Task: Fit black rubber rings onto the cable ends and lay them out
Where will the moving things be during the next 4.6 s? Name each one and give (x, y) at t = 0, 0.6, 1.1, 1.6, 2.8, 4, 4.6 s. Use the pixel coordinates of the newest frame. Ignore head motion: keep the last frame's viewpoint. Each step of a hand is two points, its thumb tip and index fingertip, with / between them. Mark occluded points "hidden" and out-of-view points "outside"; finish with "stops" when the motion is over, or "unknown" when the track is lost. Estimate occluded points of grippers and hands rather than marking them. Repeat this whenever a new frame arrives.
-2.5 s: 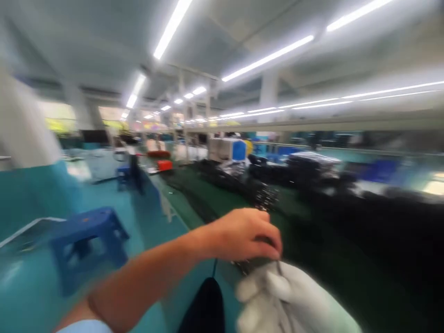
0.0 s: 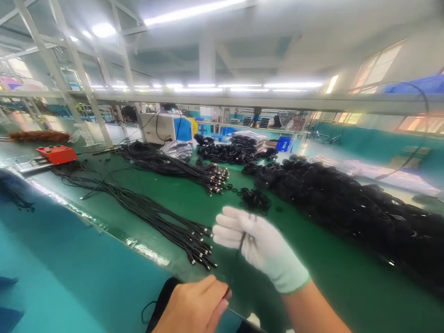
black cable with metal plugs: (242, 244) (239, 256) (232, 282) (242, 262) (237, 272) (249, 269) (245, 261)
left hand: (223, 291)/(225, 300) (211, 258)/(216, 274) (223, 266)/(220, 268) (210, 264)/(213, 280) (215, 269)/(220, 279) (241, 245)/(237, 246) (236, 247)/(237, 246)
right hand: (243, 219)/(229, 216) (240, 232)/(236, 235) (227, 268)/(209, 269) (243, 241)/(229, 236) (241, 247)/(231, 238) (246, 255)/(236, 259) (243, 263)/(227, 266)

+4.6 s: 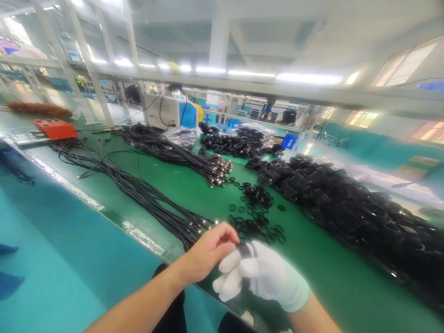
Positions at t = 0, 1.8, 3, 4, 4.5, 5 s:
black cable with metal plugs: (246, 262) (242, 254) (246, 240) (271, 224) (262, 220) (274, 229)
black rubber ring: hidden hidden hidden (236, 221) (246, 226) (253, 237)
left hand: (236, 244)/(237, 244) (241, 243)/(254, 250) (237, 230)/(244, 223) (231, 223)/(235, 220) (250, 219)/(244, 225) (244, 233)/(242, 235)
right hand: (245, 264)/(226, 265) (287, 238)/(257, 220) (242, 236)/(231, 235) (265, 215)/(260, 212) (247, 217)/(252, 211) (269, 246)/(254, 227)

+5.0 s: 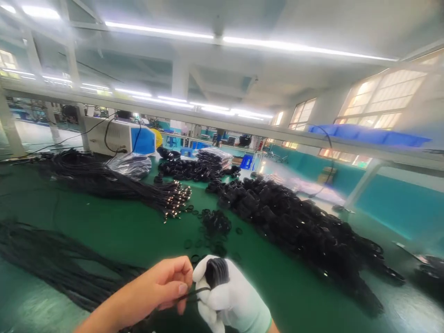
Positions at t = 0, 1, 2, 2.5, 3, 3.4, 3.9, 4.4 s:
black cable with metal plugs: (216, 274) (201, 274) (202, 273) (194, 266) (191, 270) (193, 276) (209, 252) (199, 262)
black rubber ring: (195, 293) (193, 273) (201, 269) hidden hidden hidden hidden hidden
left hand: (186, 290)/(184, 293) (186, 288)/(189, 291) (196, 261)/(208, 250) (195, 269)/(191, 273) (182, 265)/(193, 257) (186, 259)/(197, 253) (184, 242)/(187, 239) (188, 253)/(201, 249)
right hand: (208, 303)/(196, 278) (191, 292)/(190, 264) (210, 251)/(188, 272) (188, 287)/(187, 262) (187, 289)/(184, 266) (195, 279)/(184, 266) (213, 253)/(201, 245) (194, 276)/(192, 254)

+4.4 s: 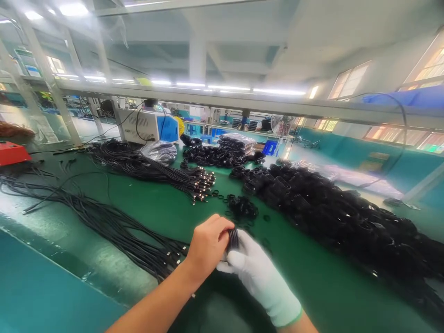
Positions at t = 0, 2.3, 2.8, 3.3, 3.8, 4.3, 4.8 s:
loose bunch of long black cables: (108, 224) (108, 224) (108, 224) (108, 240) (96, 246) (96, 248) (99, 255)
left hand: (220, 232)/(233, 230) (166, 223)/(168, 224) (137, 218)/(138, 211) (101, 216)/(99, 210) (107, 225)/(96, 216) (97, 228)/(84, 219) (122, 234)/(130, 232)

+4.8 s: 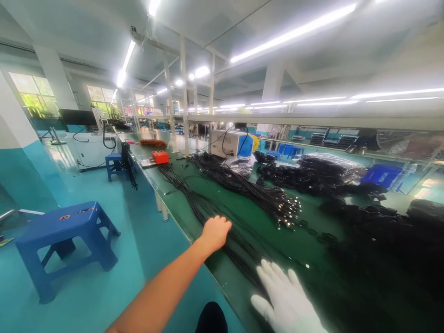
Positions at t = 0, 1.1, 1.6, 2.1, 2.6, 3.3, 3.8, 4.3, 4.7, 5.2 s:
black cable with metal plugs: hidden hidden (294, 230) (324, 286) outside outside outside outside outside outside
loose bunch of long black cables: (230, 242) (246, 223) stops
left hand: (226, 229)/(230, 230) (239, 209)/(240, 208) (250, 177)/(254, 168) (271, 219)/(273, 211) (390, 321)/outside (339, 298)/(338, 302) outside (354, 317)/(350, 331) outside (345, 324)/outside
right hand: (258, 288)/(261, 265) (310, 237)/(303, 232) unknown

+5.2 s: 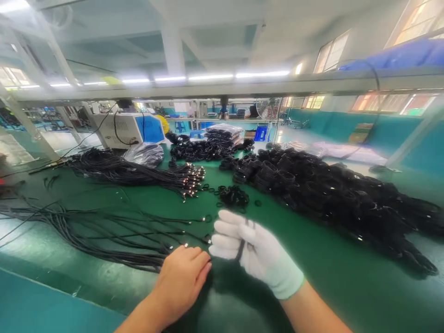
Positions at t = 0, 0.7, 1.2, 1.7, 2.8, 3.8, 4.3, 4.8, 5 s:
black cable with metal plugs: (241, 250) (234, 257) (218, 292) (236, 244) (232, 252) (227, 275) (223, 268) (224, 276) (228, 283)
left hand: (205, 262)/(205, 271) (204, 247)/(206, 256) (210, 266)/(209, 262) (207, 251)/(209, 260) (214, 254)/(205, 256) (218, 247)/(220, 247) (221, 263)/(219, 257) (216, 266)/(224, 262) (223, 269)/(238, 263)
right hand: (242, 227)/(231, 224) (233, 235)/(218, 227) (214, 278)/(199, 284) (237, 221)/(227, 214) (231, 227)/(221, 224) (224, 263)/(210, 267) (218, 284)/(202, 301) (219, 305)/outside (224, 311)/(217, 332)

